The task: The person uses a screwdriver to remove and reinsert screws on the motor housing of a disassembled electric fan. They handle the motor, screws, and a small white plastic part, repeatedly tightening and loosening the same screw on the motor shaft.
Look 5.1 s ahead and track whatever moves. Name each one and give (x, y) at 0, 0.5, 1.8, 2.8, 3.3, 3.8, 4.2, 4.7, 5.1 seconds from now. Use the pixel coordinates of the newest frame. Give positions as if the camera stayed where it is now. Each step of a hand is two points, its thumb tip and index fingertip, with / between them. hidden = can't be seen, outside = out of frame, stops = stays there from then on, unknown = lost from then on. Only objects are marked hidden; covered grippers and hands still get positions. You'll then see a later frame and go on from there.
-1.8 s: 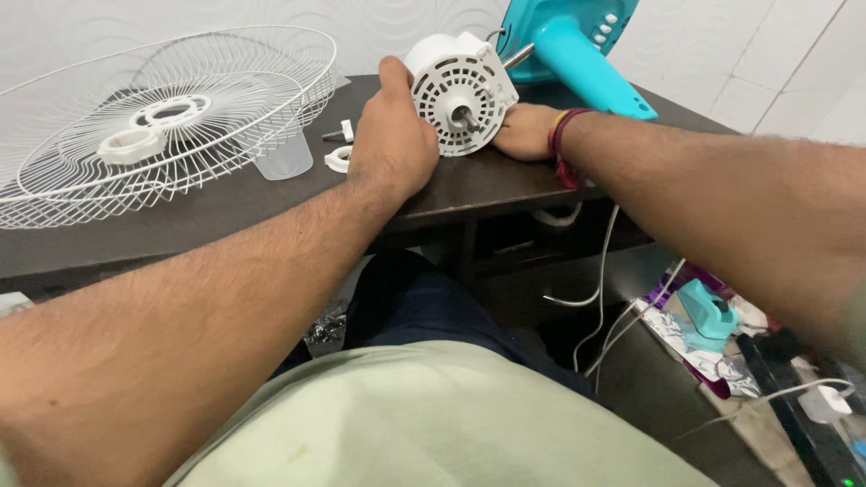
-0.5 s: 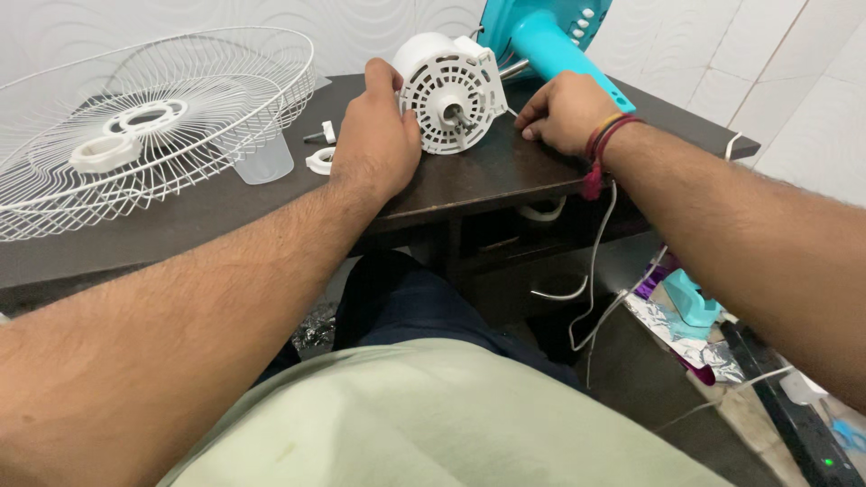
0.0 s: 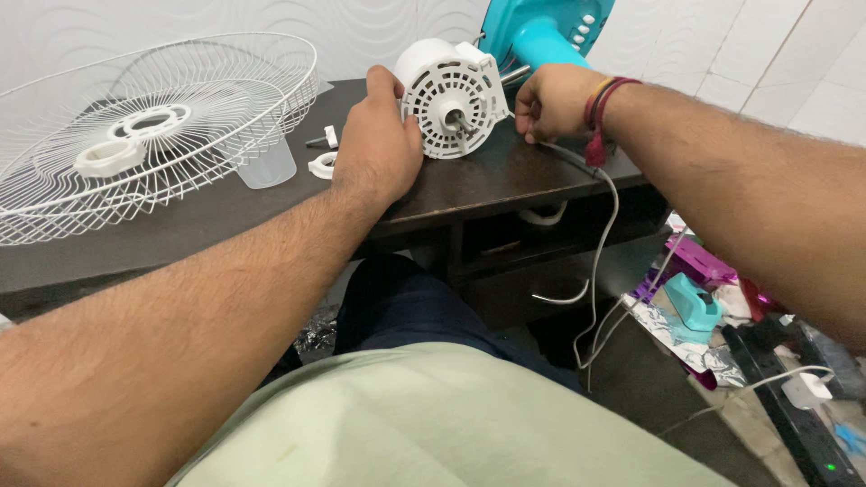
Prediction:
white fan motor: (451, 100) (448, 100) (452, 91) (475, 97) stops
long thin metal screw: hidden (493, 122) (488, 106) (494, 87) (482, 88) (490, 90) hidden hidden hidden
left hand: (409, 119)/(394, 91) (407, 127)/(412, 53) (438, 135)/(441, 123) (443, 141)/(438, 70) (445, 141)/(439, 72) (445, 144)/(444, 73) (450, 144)/(460, 61) (451, 160)/(464, 83) (449, 160)/(464, 84)
right hand: (534, 141)/(527, 136) (492, 126)/(486, 114) (492, 109)/(506, 91) (499, 90)/(543, 42) (489, 88)/(535, 35) (498, 88)/(540, 40) (504, 81)/(523, 57) (495, 84)/(498, 83) (494, 87)/(497, 88)

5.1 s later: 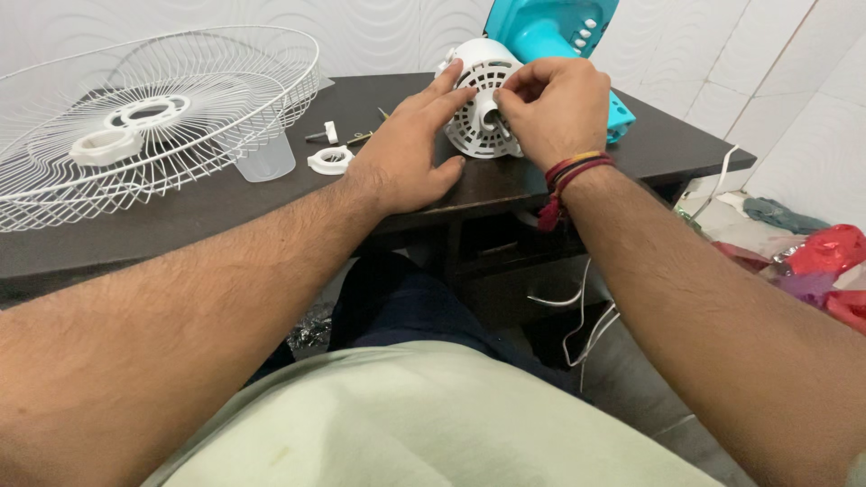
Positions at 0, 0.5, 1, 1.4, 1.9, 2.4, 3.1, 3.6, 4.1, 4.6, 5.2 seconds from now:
left hand: (456, 162)/(474, 87) (456, 162)/(472, 88) (455, 159)/(471, 86) (449, 146)/(454, 78) (451, 147)/(456, 80) (451, 147)/(456, 84) (456, 134)/(461, 90) (454, 139)/(462, 95) stops
right hand: (504, 91)/(507, 92) (503, 89)/(507, 90) (506, 92)/(511, 90) (507, 92)/(513, 91) (504, 89)/(513, 82) (509, 93)/(512, 90) (497, 91)/(511, 83) (502, 79)/(525, 54) (502, 83)/(531, 37) (503, 85)/(537, 36) (500, 84)/(523, 59)

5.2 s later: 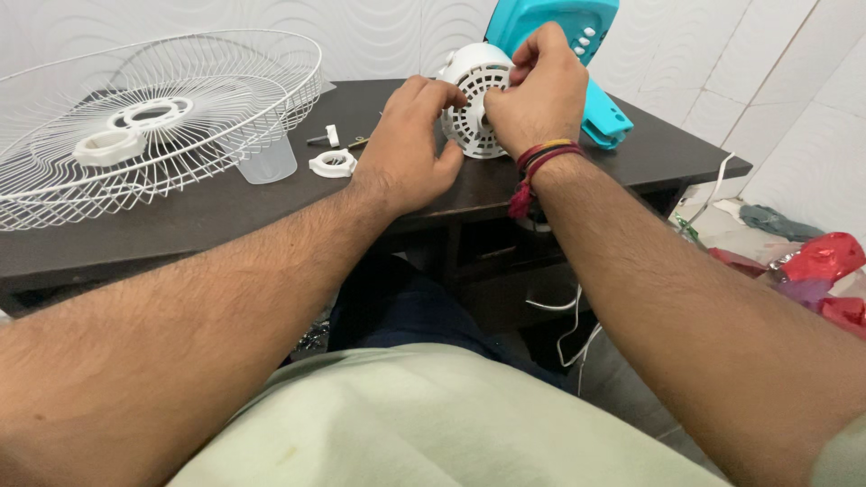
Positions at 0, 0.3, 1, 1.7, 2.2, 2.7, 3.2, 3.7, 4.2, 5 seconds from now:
white fan motor: (475, 100) (476, 100) (490, 103) (480, 93) (455, 109) (470, 118) (453, 109) (442, 94) (451, 94) (466, 96)
long thin metal screw: hidden hidden (525, 129) (517, 126) (511, 132) (517, 141) (503, 83) (485, 11) (492, 11) hidden
left hand: (450, 143)/(460, 102) (451, 143)/(461, 104) (456, 145)/(460, 117) (507, 132)/(480, 166) (460, 128)/(462, 163) (478, 119)/(456, 48) (428, 80)/(416, 74) (391, 70)/(382, 85) (463, 94)/(420, 37) (468, 90)/(465, 58)
right hand: (500, 90)/(522, 66) (502, 91)/(530, 59) (526, 113)/(543, 102) (526, 122)/(531, 110) (520, 129)/(522, 118) (527, 134)/(520, 121) (557, 94)/(547, 118) (496, 3)/(487, 38) outside/(491, 29) (506, 3)/(497, 41)

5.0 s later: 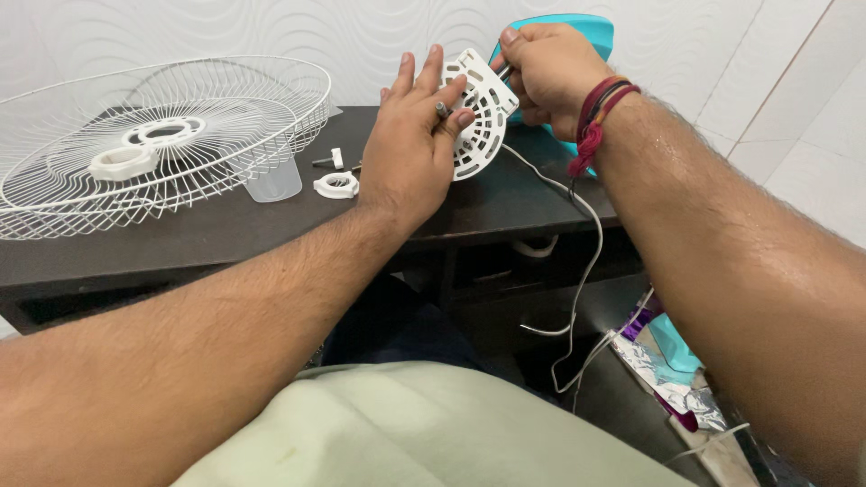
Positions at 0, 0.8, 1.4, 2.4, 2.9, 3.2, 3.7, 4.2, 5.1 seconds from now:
white fan motor: (467, 116) (479, 104) (482, 105) (468, 114) (480, 117) (479, 114) (476, 109) stops
long thin metal screw: hidden hidden hidden (473, 14) (448, 45) (452, 41) (453, 32) (464, 29) (474, 79)
left hand: (470, 111)/(466, 80) (481, 96)/(472, 67) (498, 111)/(478, 97) (500, 125)/outside (485, 142)/outside (492, 135)/outside (500, 133)/(476, 15) (491, 138)/(472, 13) (487, 128)/(469, 16)
right hand: (507, 28)/(498, 64) (527, 35)/(542, 43) (549, 23)/(537, 18) (484, 9)/(478, 18) (450, 11)/(453, 10) (464, 11)/(459, 12) (464, 12)/(459, 15) (467, 1)/outside (488, 87)/(496, 74)

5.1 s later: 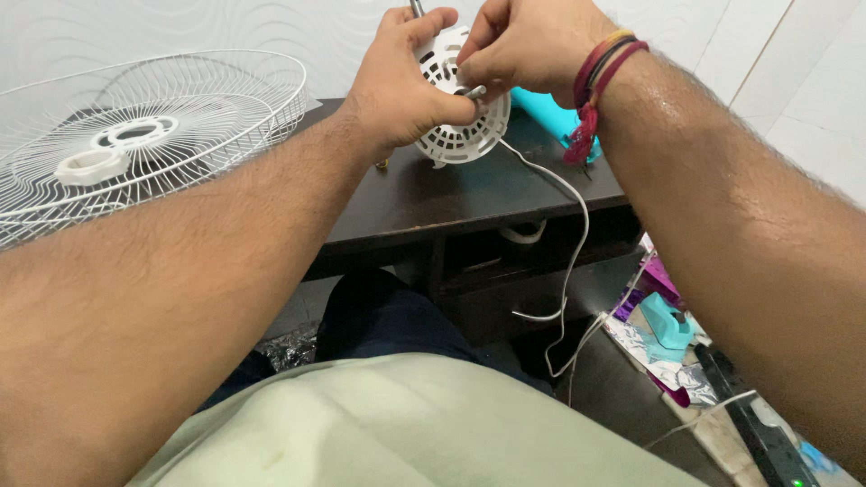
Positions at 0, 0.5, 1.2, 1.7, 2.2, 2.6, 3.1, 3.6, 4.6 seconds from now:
white fan motor: (457, 100) (458, 100) (457, 102) (457, 104) (457, 104) (455, 103) (453, 99) (438, 95) (432, 91)
yellow screwdriver: (382, 164) (382, 164) (382, 164) (382, 164) (382, 164) (382, 164) (382, 164) (382, 164) (405, 177)
long thin metal screw: (455, 74) (448, 72) (438, 77) (431, 81) (434, 84) (431, 88) hidden hidden hidden
left hand: (469, 122)/(448, 13) (468, 122)/(456, 26) (471, 118)/(456, 24) (467, 123)/(453, 26) (463, 121)/(452, 26) (460, 124)/(455, 27) (460, 118)/(447, 28) (447, 110)/(424, 30) (441, 99)/(426, 33)
right hand: (468, 81)/(476, 69) (454, 76)/(459, 65) (450, 87)/(462, 65) (442, 83)/(461, 72) (439, 91)/(467, 73) (437, 98)/(480, 75) (455, 50)/(467, 55) (494, 126)/(501, 132) (426, 202)/(435, 189)

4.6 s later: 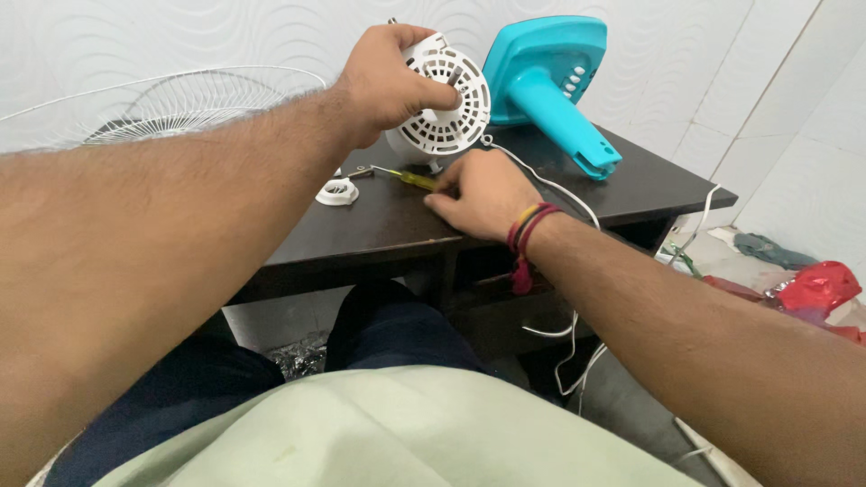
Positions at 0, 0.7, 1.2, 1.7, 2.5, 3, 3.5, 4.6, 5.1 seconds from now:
yellow screwdriver: (414, 179) (530, 140) (461, 64) (460, 64) (467, 69) (469, 64) (471, 65) (468, 79) (450, 75)
left hand: (449, 106)/(436, 45) (447, 110)/(424, 41) (454, 118)/(429, 39) (456, 120)/(432, 41) (468, 127)/(437, 43) (476, 130)/(441, 40) (478, 124)/(435, 42) (467, 131)/(432, 35) (467, 117)/(422, 37)
right hand: (434, 204)/(444, 193) (545, 132)/(557, 137) (487, 45)/(485, 48) (481, 50)/(486, 48) (478, 88)/(491, 56) (476, 69)/(492, 38) (475, 69)/(496, 50) (455, 77)/(471, 96) (470, 89)/(492, 85)

